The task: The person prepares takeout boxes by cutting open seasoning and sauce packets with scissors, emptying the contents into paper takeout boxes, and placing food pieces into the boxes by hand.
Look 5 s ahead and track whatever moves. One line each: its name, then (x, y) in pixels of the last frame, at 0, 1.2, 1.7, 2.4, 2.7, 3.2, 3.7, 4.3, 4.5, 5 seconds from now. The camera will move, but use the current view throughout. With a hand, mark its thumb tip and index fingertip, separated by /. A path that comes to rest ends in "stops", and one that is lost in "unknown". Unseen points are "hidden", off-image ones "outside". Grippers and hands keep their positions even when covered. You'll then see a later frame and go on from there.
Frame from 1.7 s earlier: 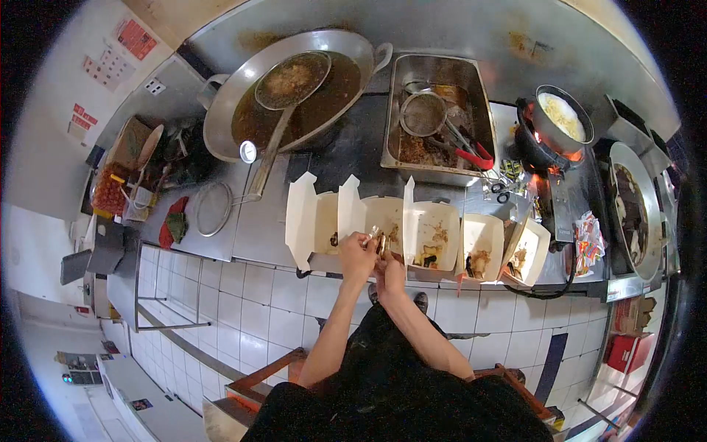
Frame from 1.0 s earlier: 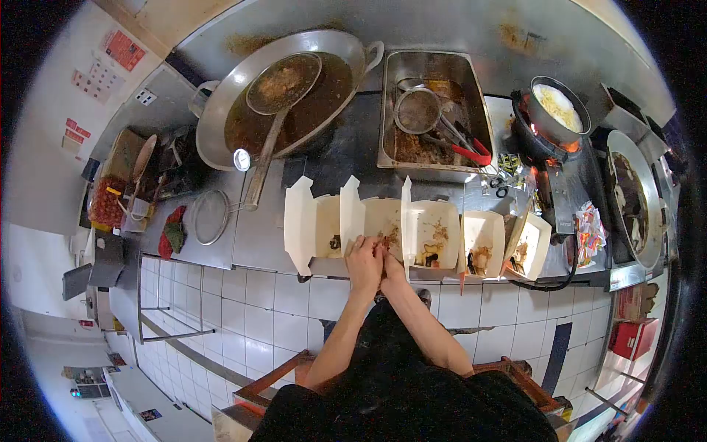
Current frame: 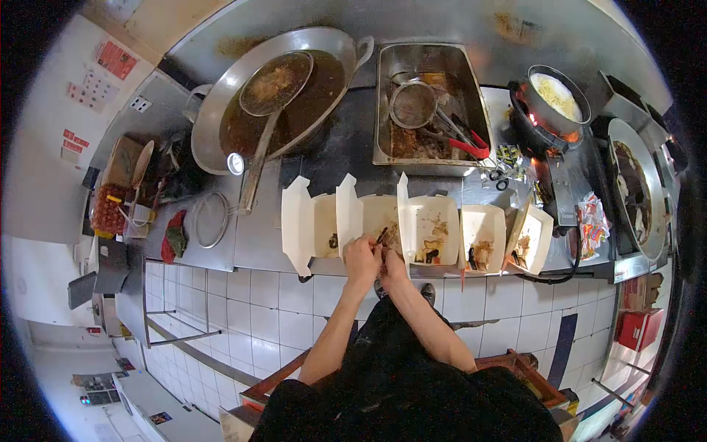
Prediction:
bunch of squeezed sauce sachets: (382, 238) (386, 245) (386, 247) (386, 245) (386, 243) (374, 233) (438, 240) (454, 216) (452, 218) (435, 226)
left hand: (379, 246)/(373, 246) (386, 248)/(384, 257) (387, 245)/(388, 250) (381, 243)/(385, 249) (383, 241)/(386, 248) (358, 231)/(371, 232) (425, 290)/(423, 282) (433, 260)/(430, 260) (429, 259)/(428, 254) (432, 266)/(429, 252)
right hand: (382, 248)/(376, 239) (382, 250)/(378, 251) (390, 245)/(384, 249) (378, 253)/(376, 255) (375, 251)/(377, 251) (378, 245)/(371, 251) (440, 250)/(432, 265) (454, 225)/(446, 240) (451, 226)/(443, 239) (436, 236)/(431, 234)

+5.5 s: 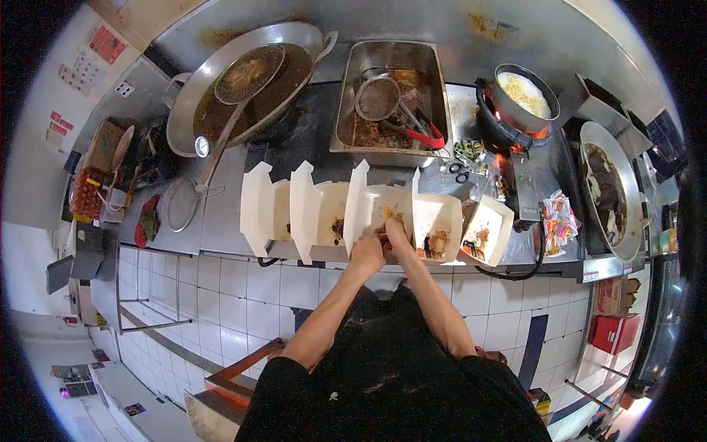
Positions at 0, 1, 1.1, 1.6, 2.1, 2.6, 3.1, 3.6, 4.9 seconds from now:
bunch of squeezed sauce sachets: (388, 214) (402, 206) (403, 206) (409, 206) (402, 214) (395, 216) (389, 217) (395, 218) (394, 227)
soy and chili sauce twin sachet: (382, 238) (383, 224) stops
left hand: (378, 256)/(375, 243) (380, 229)/(379, 230) (378, 231)/(376, 229) (381, 230)/(375, 224) (385, 224)/(377, 217) (386, 229)/(382, 228) (383, 233)/(383, 226) (387, 225)/(384, 223) (392, 226)/(396, 230)
right hand: (384, 222)/(376, 228) (401, 214)/(391, 224) (400, 214)/(392, 224) (405, 215)/(396, 223) (399, 220)/(389, 224) (393, 223)/(382, 224) (388, 223)/(381, 223) (389, 225)/(379, 225) (391, 229)/(385, 236)

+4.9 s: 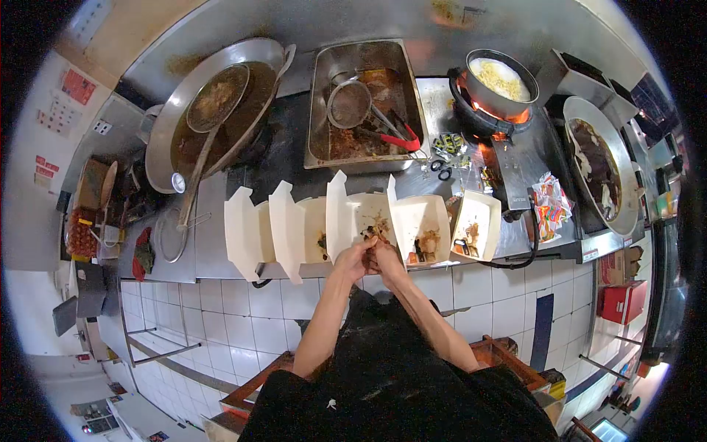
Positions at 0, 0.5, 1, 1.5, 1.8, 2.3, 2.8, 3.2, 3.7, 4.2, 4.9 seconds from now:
bunch of squeezed sauce sachets: (378, 236) (376, 238) (377, 231) (378, 220) (430, 212) (442, 197) (436, 215) (437, 228) (435, 242) (437, 242) (448, 241)
soy and chili sauce twin sachet: (418, 254) (418, 254) (418, 254) (418, 254) hidden hidden hidden hidden (417, 234) (419, 237) (426, 247)
left hand: (375, 236)/(380, 239) (372, 236)/(376, 238) (366, 237)/(372, 242) (355, 235)/(364, 229) (398, 265)/(397, 252) (434, 268)/(425, 252) (412, 242)/(411, 235) (424, 250)/(418, 244) (415, 240)/(410, 229) (418, 241)/(413, 236) (419, 251)/(418, 250)
right hand: (376, 239)/(370, 247) (375, 239)/(367, 250) (367, 247)/(361, 256) (381, 233)/(372, 245) (430, 222)/(422, 238) (440, 207)/(435, 220) (432, 222)/(423, 235) (432, 232)/(423, 240) (429, 249)/(428, 240) (429, 247)/(423, 243) (438, 243)/(428, 238)

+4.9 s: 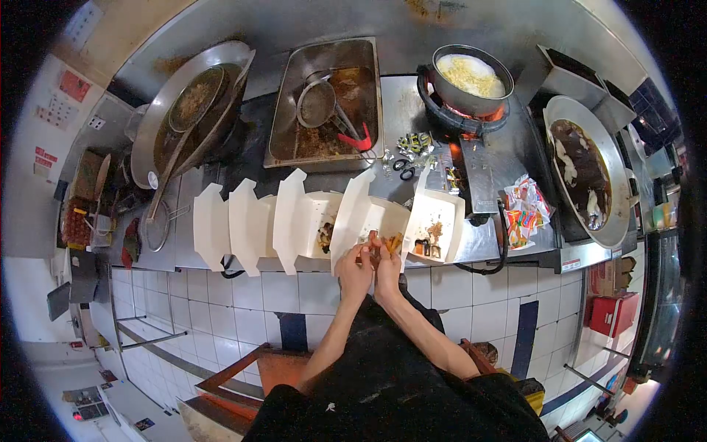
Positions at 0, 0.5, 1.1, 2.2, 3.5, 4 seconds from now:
left hand: (365, 251)/(365, 250) (373, 250)/(367, 243) (374, 255)/(375, 248) (370, 250)/(369, 249) (378, 241)/(383, 251) (375, 239)/(382, 248)
right hand: (384, 245)/(374, 239) (385, 253)/(380, 245) (385, 252)/(378, 247) (380, 251)/(373, 246) (382, 257)/(377, 257) (380, 259)/(374, 259)

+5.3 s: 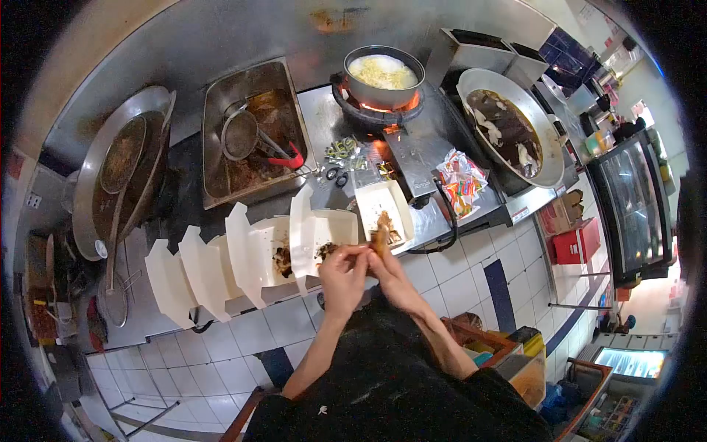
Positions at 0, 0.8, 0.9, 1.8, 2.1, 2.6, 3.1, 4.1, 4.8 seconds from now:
bunch of squeezed sauce sachets: (380, 239) (416, 214) (416, 214) (421, 210) (412, 216) (409, 218) (406, 218) stops
soy and chili sauce twin sachet: (392, 235) (394, 235) (392, 236) (398, 217) (394, 217) (394, 231) (386, 221) stops
left hand: (365, 252)/(364, 248) (404, 240)/(389, 241) (401, 238)/(388, 243) (395, 223)/(389, 220) (390, 225)/(386, 224) (385, 228)/(385, 227) (382, 227)/(377, 226) (385, 223)/(380, 217) (384, 223)/(381, 222)
right hand: (370, 255)/(366, 237) (419, 221)/(416, 228) (419, 221)/(415, 228) (420, 218)/(412, 225) (409, 223)/(399, 227) (407, 224)/(394, 227) (404, 226)/(394, 227) stops

